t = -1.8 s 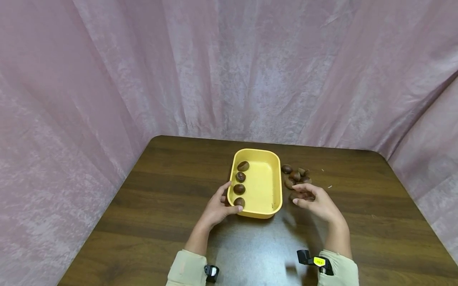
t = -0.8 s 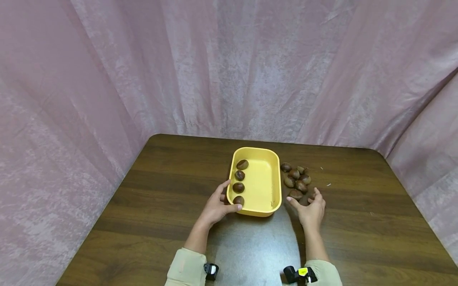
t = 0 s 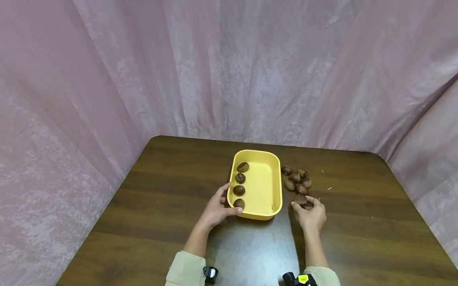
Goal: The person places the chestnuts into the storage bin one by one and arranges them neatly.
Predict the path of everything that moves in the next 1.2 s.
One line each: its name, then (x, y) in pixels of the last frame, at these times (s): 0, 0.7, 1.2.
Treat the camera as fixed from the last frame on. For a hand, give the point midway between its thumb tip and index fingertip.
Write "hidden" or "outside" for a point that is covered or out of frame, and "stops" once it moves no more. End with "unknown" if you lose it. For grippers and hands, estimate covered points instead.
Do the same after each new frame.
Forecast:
brown chestnut: (301, 199) (297, 188) (284, 176)
right hand: (297, 199) (293, 188) (281, 177)

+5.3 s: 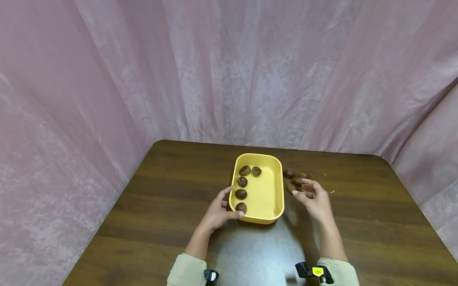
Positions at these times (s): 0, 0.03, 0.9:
right hand: (295, 184) (296, 185) (311, 187)

